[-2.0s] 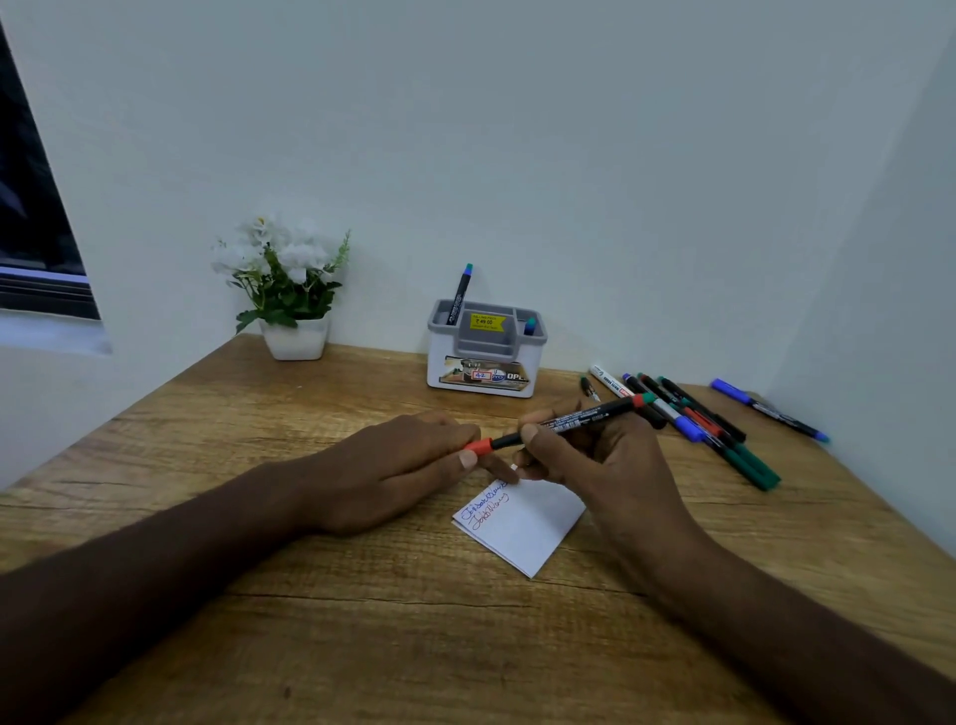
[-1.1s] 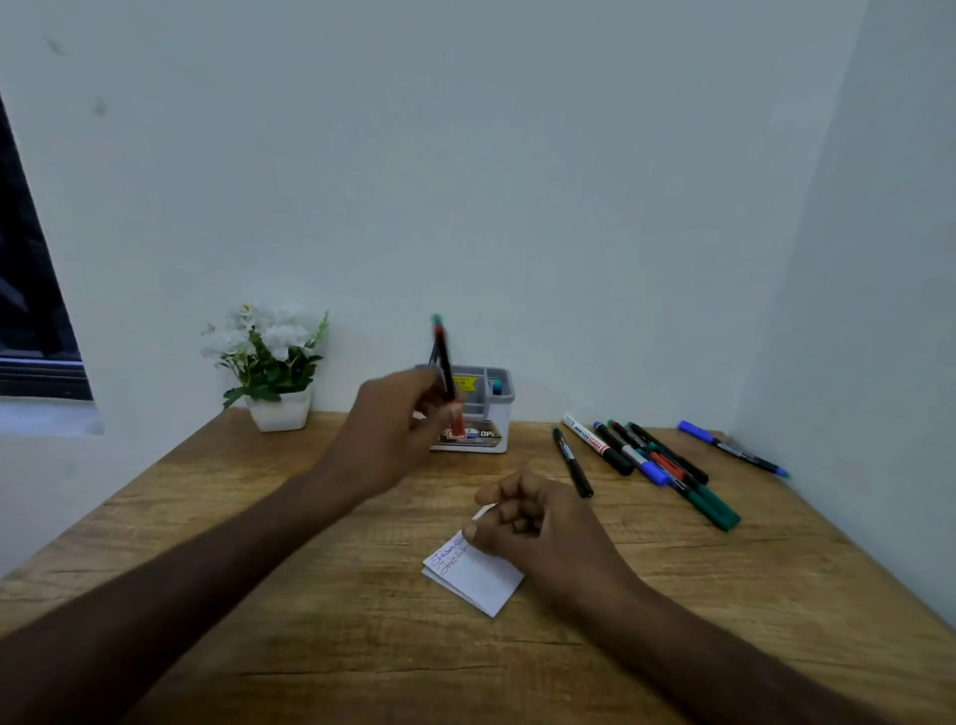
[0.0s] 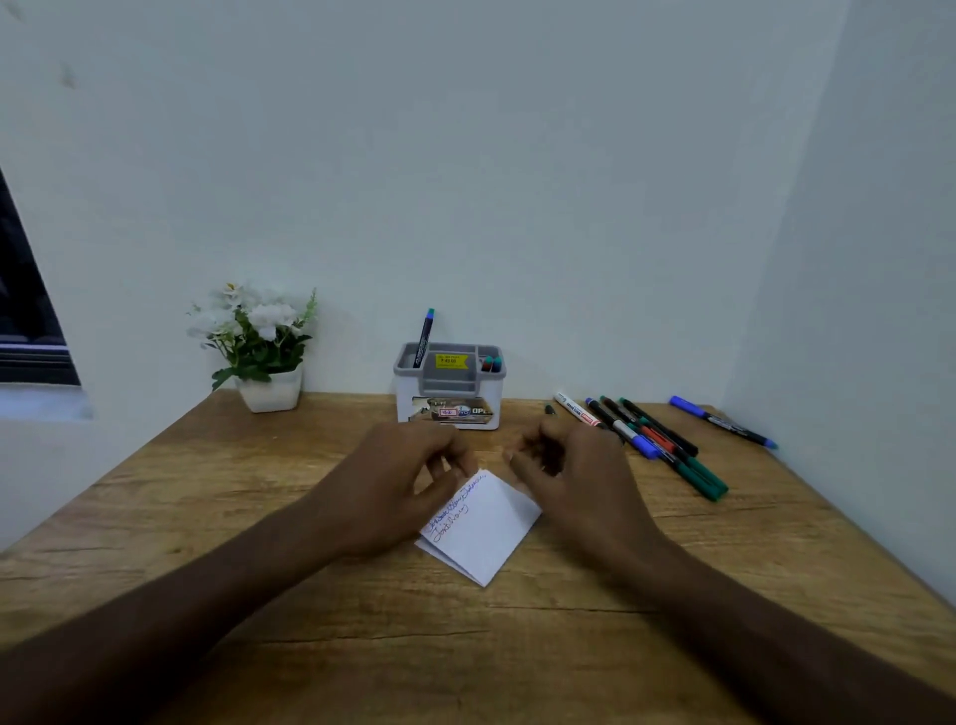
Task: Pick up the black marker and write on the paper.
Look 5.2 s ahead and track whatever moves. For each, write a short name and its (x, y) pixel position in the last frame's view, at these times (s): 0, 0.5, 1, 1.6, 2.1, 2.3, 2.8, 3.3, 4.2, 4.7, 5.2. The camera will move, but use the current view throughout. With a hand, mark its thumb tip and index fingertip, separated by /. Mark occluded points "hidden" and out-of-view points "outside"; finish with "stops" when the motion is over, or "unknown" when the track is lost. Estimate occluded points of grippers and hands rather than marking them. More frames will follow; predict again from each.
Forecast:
thin black marker with teal end: (550, 411) (553, 448) (510, 459) (541, 415) (528, 444) (514, 443) (506, 450) (513, 444) (522, 439) stops
slim black marker cap: (576, 461) (578, 465) (447, 492) (445, 467) (436, 473) stops
left hand: (454, 478)/(474, 475) (464, 528)/(490, 458) (471, 492)/(486, 483) (454, 471)/(467, 496) (471, 547)/(468, 504) (473, 549)/(445, 511) (473, 548)/(444, 510) (474, 548)/(443, 511) (475, 544)/(475, 497) stops
right hand: (512, 453)/(510, 451) (569, 452)/(566, 437) (471, 475)/(471, 461) (545, 398)/(505, 411) (494, 476)/(490, 468) (484, 470)/(484, 472) (473, 476)/(471, 480) (483, 471)/(480, 472) (492, 468)/(492, 464) stops

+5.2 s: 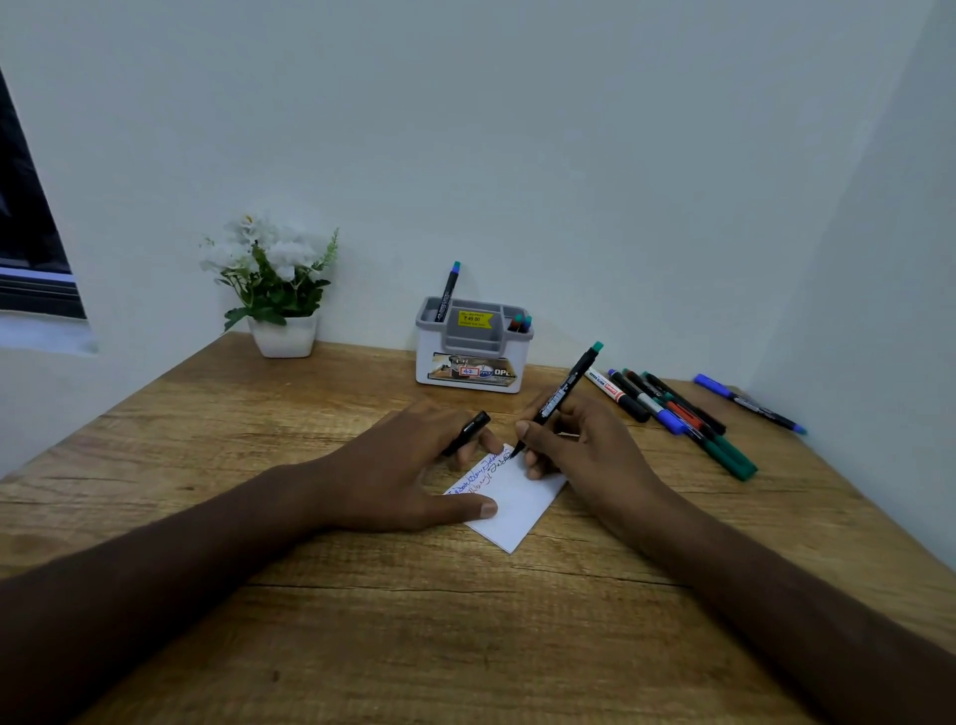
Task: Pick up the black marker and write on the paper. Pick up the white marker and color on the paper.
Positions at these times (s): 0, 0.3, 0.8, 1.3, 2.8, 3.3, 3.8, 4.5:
thin black marker with teal end: (557, 399) (559, 397) (580, 389) (562, 387) (446, 288) (432, 298) stops
white marker: (612, 392) (612, 392) (612, 392) (612, 392) (612, 392) (614, 405) (615, 418) (563, 384)
thick black marker cap: (635, 410) (635, 410) (635, 410) (635, 410) (635, 410) hidden hidden (498, 438)
left hand: (500, 503)/(502, 454) (499, 505)/(503, 454) (501, 498)/(510, 454) (500, 499)/(508, 457) (441, 305)/(428, 308) (513, 484)/(518, 456) (511, 505)/(524, 427) (522, 436)/(538, 430)
right hand: (523, 427)/(522, 422) (526, 426)/(525, 420) (554, 394)/(536, 398) (541, 391)/(528, 386) (481, 448)/(489, 443) (561, 393)/(558, 388) (592, 412)/(609, 392) (551, 367)/(537, 380)

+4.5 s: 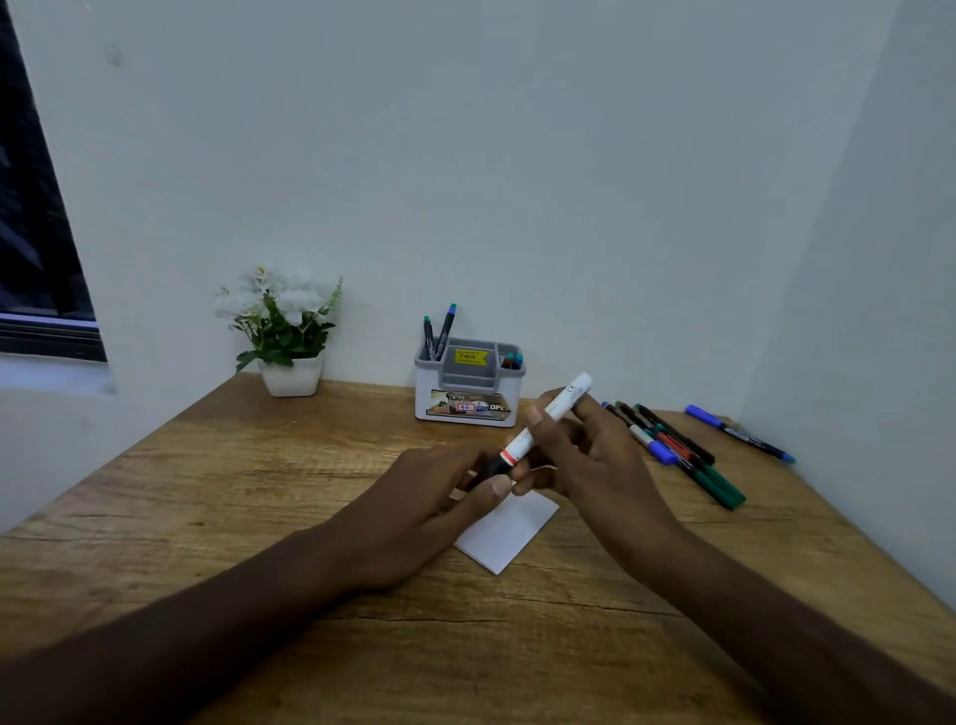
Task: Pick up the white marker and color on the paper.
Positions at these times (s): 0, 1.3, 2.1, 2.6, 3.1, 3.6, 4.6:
white marker: (542, 423) (544, 440) (515, 487) (517, 484) (522, 481) (527, 475) (534, 468)
thick black marker cap: (490, 472) (389, 490) stops
left hand: (506, 471)/(523, 466) (447, 517)/(470, 489) stops
right hand: (532, 407)/(522, 418) (519, 436)/(500, 454) (477, 520)/(464, 512) (475, 517)/(470, 508) (482, 515)/(473, 505) (483, 503)/(482, 491) (491, 494)/(490, 488)

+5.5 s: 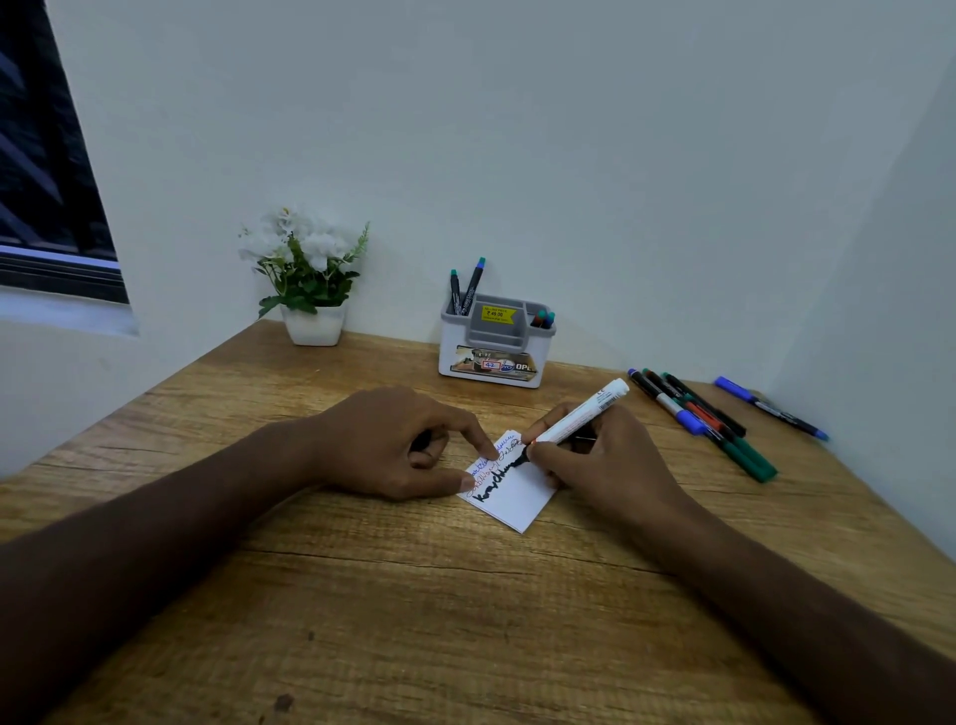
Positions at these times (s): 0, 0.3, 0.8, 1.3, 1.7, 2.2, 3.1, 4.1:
white marker: (575, 420) (571, 417) (578, 415) (583, 409) (594, 407) (576, 417) (546, 418) (494, 252)
thick black marker cap: (421, 441) (421, 441) (421, 441) (421, 441) (425, 436) (443, 384) (461, 418) (499, 306)
left hand: (475, 476)/(498, 448) (474, 475)/(497, 448) (474, 477)/(497, 451) (473, 477)/(496, 450) (477, 471)/(497, 435) (442, 392)/(484, 376) (481, 431)/(503, 407) (507, 278)/(482, 264)
right hand: (530, 443)/(530, 436) (527, 435)/(524, 428) (532, 439)/(531, 435) (544, 430)/(541, 423) (541, 431)/(544, 411) (556, 413)/(531, 410) (536, 406)/(529, 412) (563, 392)/(577, 377)

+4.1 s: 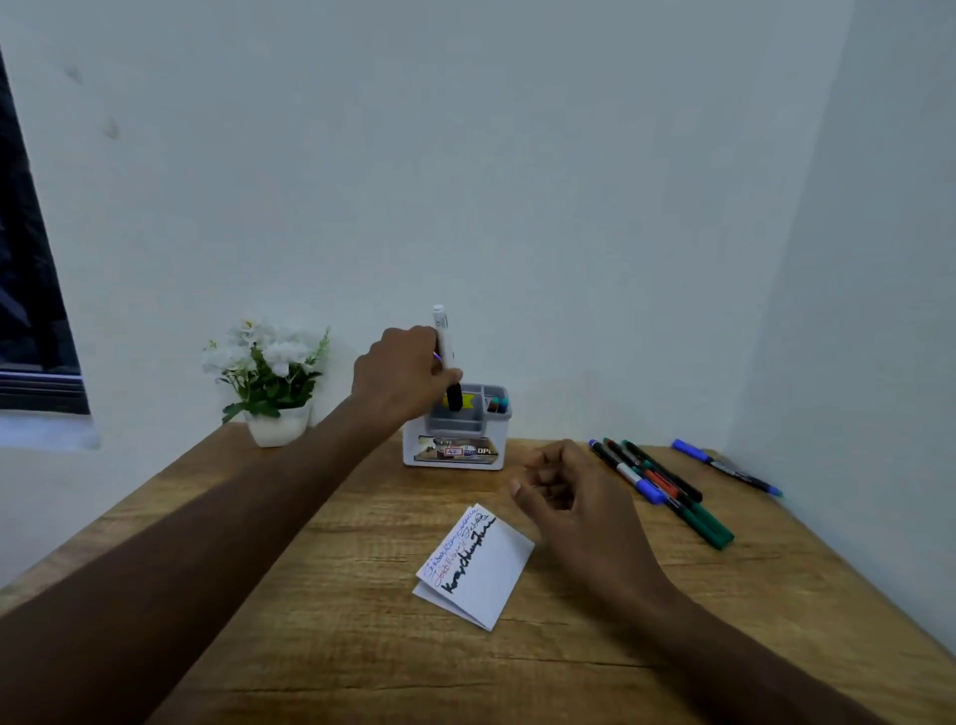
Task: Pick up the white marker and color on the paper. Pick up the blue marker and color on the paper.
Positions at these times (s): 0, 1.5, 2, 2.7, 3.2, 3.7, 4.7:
white marker: (445, 347) (476, 394) stops
thick blue marker with black barrel: (626, 471) (589, 497) (518, 491) (501, 491) (498, 487) (523, 519) (509, 532)
blue marker cap: (650, 490) hidden (460, 512) hidden hidden hidden hidden
left hand: (459, 370)/(435, 358) (492, 589)/(507, 562) (489, 522)/(501, 497) (483, 516)/(495, 536) (478, 520)/(493, 473) (444, 558)/(469, 526) (447, 565)/(462, 533)
right hand: (515, 481)/(526, 466) (587, 501)/(589, 491) (483, 504)/(481, 489) (469, 493)/(444, 452) (488, 471)/(455, 441) (486, 556)/(479, 543) (475, 562)/(467, 558)

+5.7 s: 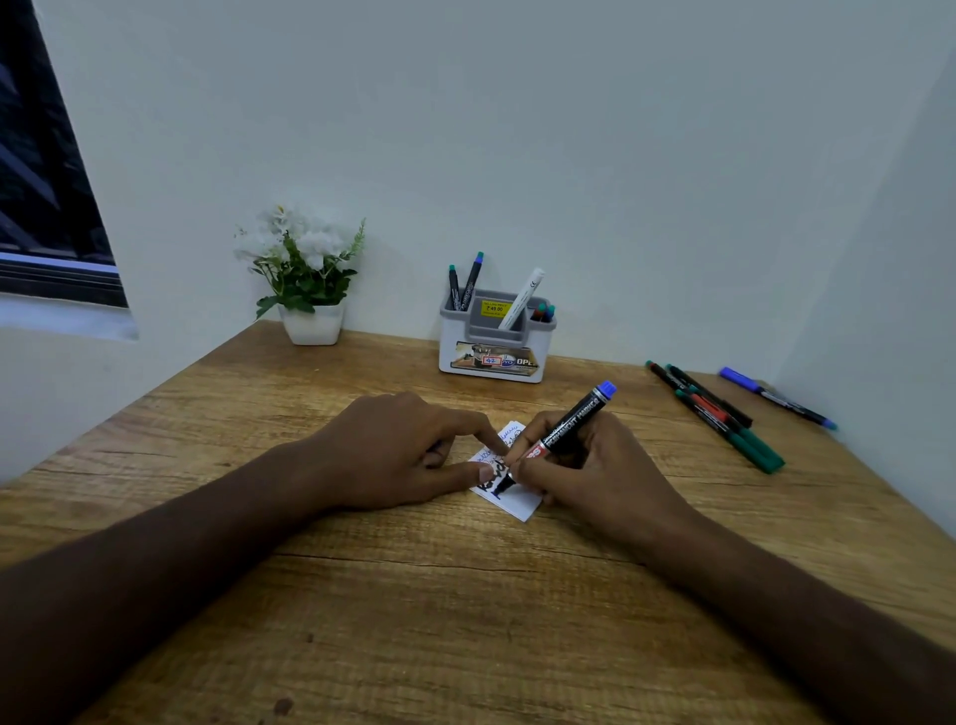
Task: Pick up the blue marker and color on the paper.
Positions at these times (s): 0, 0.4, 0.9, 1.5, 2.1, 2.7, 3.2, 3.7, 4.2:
thick blue marker with black barrel: (557, 437) (557, 435) (559, 431) (565, 428) (569, 421) (571, 416) (575, 414) (577, 411) (583, 407)
right hand: (516, 460)/(512, 463) (516, 458)/(514, 462) (518, 451)/(516, 451) (522, 449)/(526, 450) (527, 440)/(527, 440) (530, 435)/(530, 436) (535, 433)/(535, 436) (539, 432)/(536, 434) (540, 425)/(548, 429)

